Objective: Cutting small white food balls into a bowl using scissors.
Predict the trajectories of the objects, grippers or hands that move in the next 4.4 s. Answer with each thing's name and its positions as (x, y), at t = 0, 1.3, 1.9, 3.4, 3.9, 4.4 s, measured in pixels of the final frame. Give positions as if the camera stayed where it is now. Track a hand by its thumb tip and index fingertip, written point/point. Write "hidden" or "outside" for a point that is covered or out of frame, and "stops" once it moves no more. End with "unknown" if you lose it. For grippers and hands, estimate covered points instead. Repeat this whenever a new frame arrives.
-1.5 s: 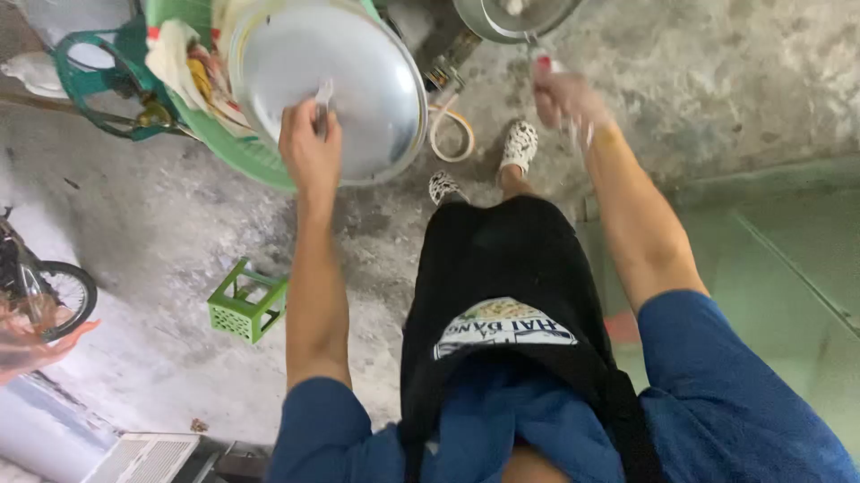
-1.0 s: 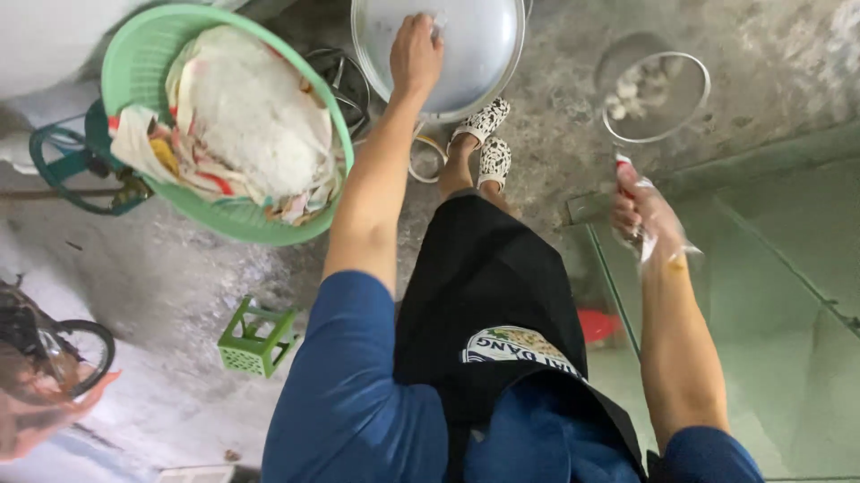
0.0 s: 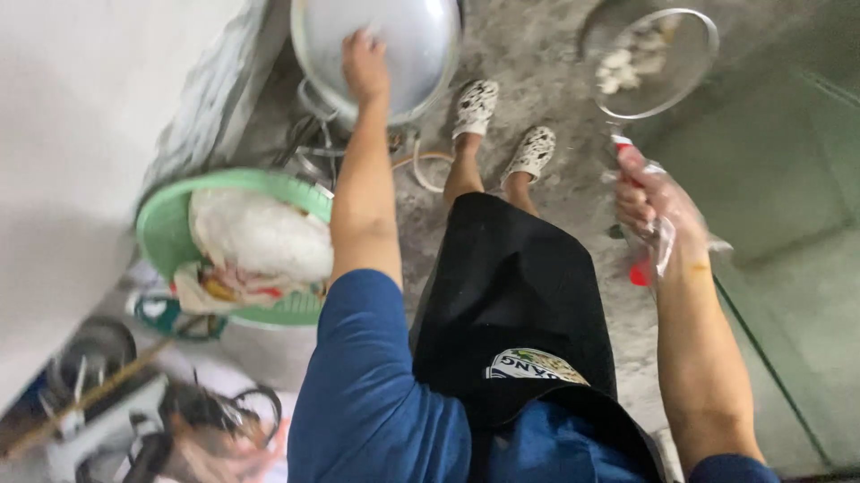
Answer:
metal mesh strainer with red handle: (652, 60) outside outside outside stops
left hand: (380, 43)/(365, 29) outside unknown
right hand: (635, 149)/(630, 171) outside outside outside outside outside

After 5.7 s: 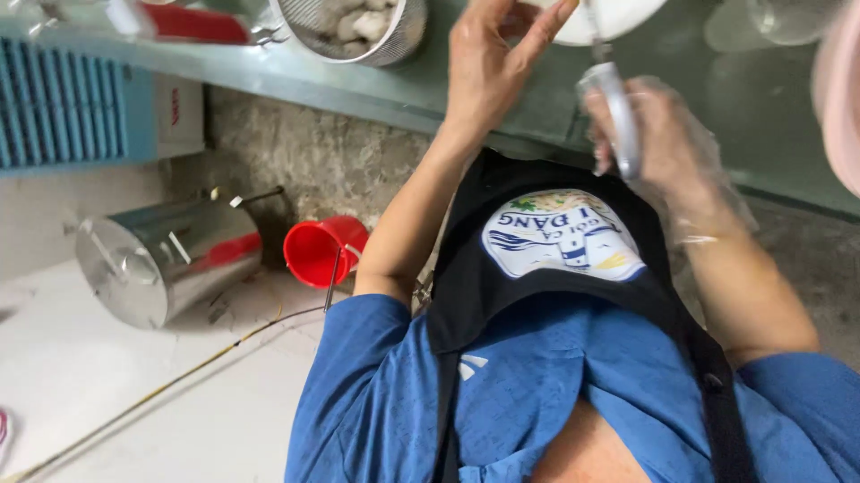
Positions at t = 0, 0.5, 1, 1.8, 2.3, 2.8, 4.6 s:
grey-handled kitchen scissors: (602, 70) (619, 52) (613, 74) (624, 66) (651, 44) (634, 31) (626, 28)
right hand: (575, 109)/(587, 125) (631, 69)/(602, 107) (617, 98)/(585, 124) (611, 102)/(601, 129) (660, 66)/(636, 112) (635, 65)/(611, 102) (653, 35)/(620, 81)

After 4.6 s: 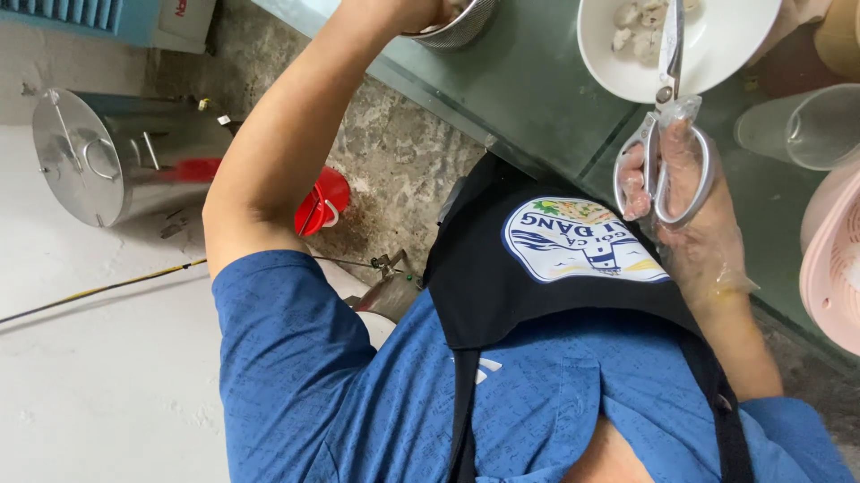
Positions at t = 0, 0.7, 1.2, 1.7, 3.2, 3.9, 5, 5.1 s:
grey-handled kitchen scissors: (666, 105) (673, 102) (645, 124) (640, 120) (646, 125) (652, 126) (646, 111) (654, 105)
handful of white food balls: hidden hidden (582, 34) (610, 53) (631, 54) (652, 41) hidden hidden
right hand: (688, 122)/(643, 148) (685, 120)/(638, 151) (625, 162)/(617, 158) (623, 150)/(612, 168) (628, 165)/(615, 168) (639, 160)/(615, 183) (645, 136)/(618, 175) (650, 134)/(620, 168)

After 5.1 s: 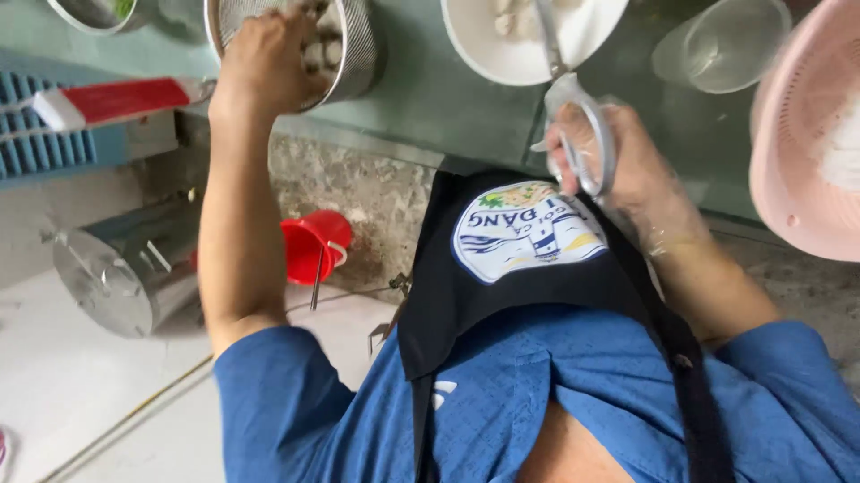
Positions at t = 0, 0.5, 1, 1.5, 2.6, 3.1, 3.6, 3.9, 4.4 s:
grey-handled kitchen scissors: (560, 75) (573, 63) (575, 71) (575, 68) (549, 81) (552, 80) (553, 82) (549, 83) (565, 74)
handful of white food balls: hidden (316, 48) (311, 62) (303, 38) (498, 23) (488, 16) (482, 7) (498, 23) (465, 6)
left hand: (314, 64)/(298, 16) (318, 75)/(328, 27) (320, 79)/(314, 35) (311, 54)/(313, 17) (497, 16)/(505, 0) (510, 14)/outside (482, 19)/outside (516, 29)/(511, 10) (457, 10)/outside
right hand: (564, 108)/(555, 145) (584, 98)/(557, 140) (590, 97)/(562, 144) (587, 97)/(565, 138) (541, 134)/(536, 121) (549, 125)/(545, 125) (546, 150)/(552, 117) (539, 140)/(550, 115) (558, 131)/(556, 123)

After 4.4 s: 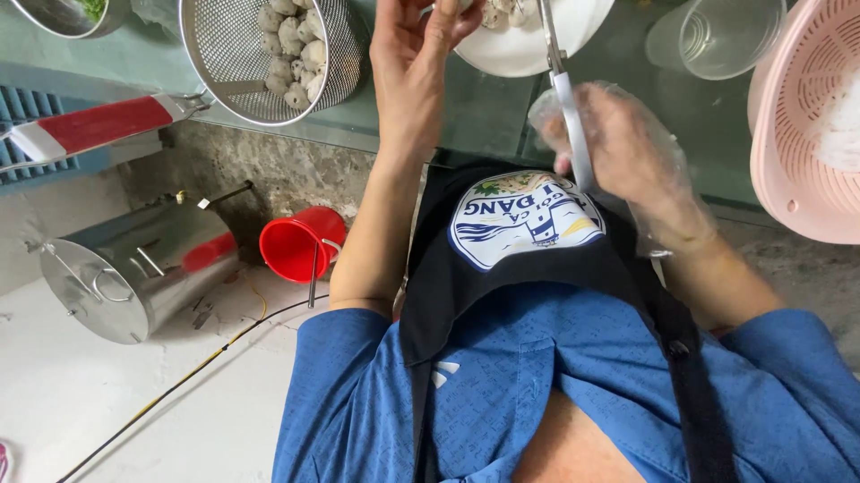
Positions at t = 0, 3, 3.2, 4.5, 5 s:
grey-handled kitchen scissors: (558, 70) (579, 70) (569, 81) (543, 64) (540, 49)
left hand: (445, 10)/outside outside outside unknown
right hand: (553, 128)/(550, 119) (578, 110)/(562, 124) (558, 144)/(557, 114) (564, 93)/(540, 121) (565, 78)/(541, 114)

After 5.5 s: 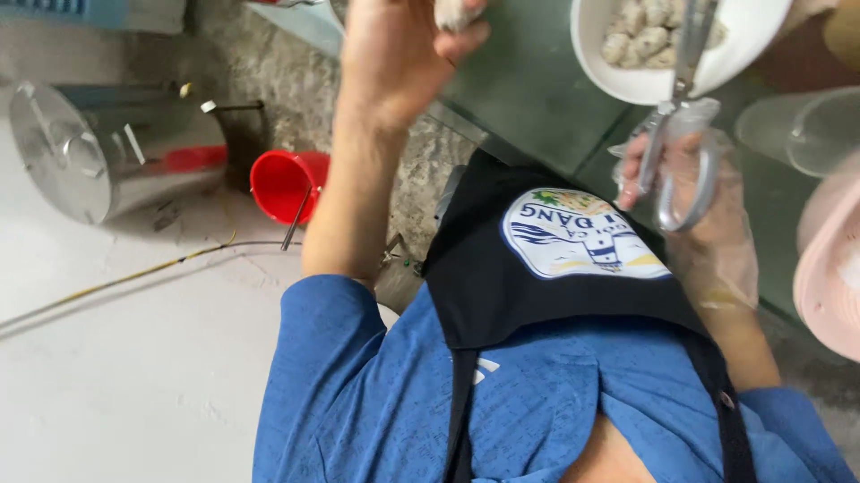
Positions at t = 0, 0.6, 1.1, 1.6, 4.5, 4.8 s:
grey-handled kitchen scissors: (679, 97) (645, 108) (680, 108) (643, 110) (704, 106) (696, 114)
handful of white food balls: (454, 13) (631, 24) outside (639, 24) hidden hidden
handful of white food balls: hidden hidden hidden hidden (510, 23) (658, 42)
left hand: outside (658, 24)/(650, 18) outside (649, 31)/(651, 13) outside outside/(696, 13)
right hand: (683, 133)/(640, 151) (612, 170)/(631, 140) (656, 146)/(649, 168) (607, 172)/(633, 137) (705, 135)/(653, 154) (667, 168)/(685, 133)

